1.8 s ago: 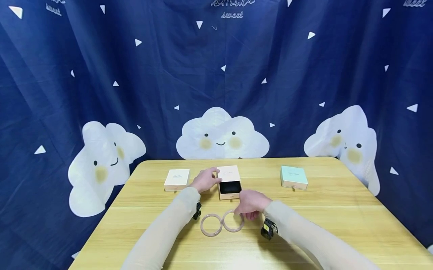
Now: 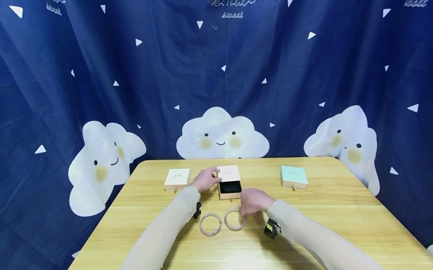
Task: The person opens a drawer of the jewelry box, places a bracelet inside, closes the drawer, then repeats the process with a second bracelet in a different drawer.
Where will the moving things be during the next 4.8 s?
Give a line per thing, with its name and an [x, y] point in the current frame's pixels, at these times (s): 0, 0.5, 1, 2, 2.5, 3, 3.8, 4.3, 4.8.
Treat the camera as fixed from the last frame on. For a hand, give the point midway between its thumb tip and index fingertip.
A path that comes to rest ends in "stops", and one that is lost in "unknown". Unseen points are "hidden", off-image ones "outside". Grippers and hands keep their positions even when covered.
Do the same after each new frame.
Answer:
pale pink bangle bracelet: [235, 218] [235, 210] [236, 200] [234, 192] [232, 190] stops
right hand: [245, 217] [245, 210] [245, 200] [244, 192] [243, 192] [241, 192] [241, 191] [238, 192] [235, 191]

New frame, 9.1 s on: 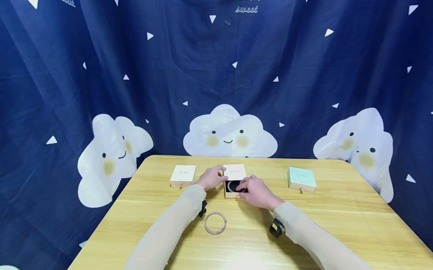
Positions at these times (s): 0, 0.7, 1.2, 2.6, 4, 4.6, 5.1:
right hand: [236, 193] [240, 184] stops

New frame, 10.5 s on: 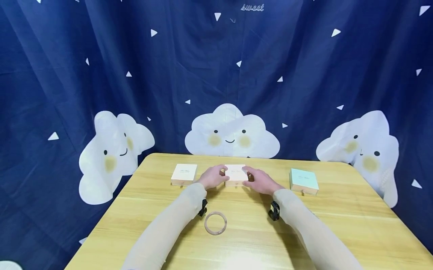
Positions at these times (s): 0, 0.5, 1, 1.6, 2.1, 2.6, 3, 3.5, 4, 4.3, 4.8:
pink jewelry box: [236, 175] [236, 175] [228, 174] [220, 173] [217, 173] [216, 175] [215, 176] [214, 175] stops
left hand: [228, 174] [227, 173] [220, 172] [211, 171] [209, 171] [208, 174] [207, 175] [205, 175] stops
right hand: [242, 175] [241, 175] [234, 173] [225, 172] [222, 173] [221, 176] [220, 177] [219, 176] stops

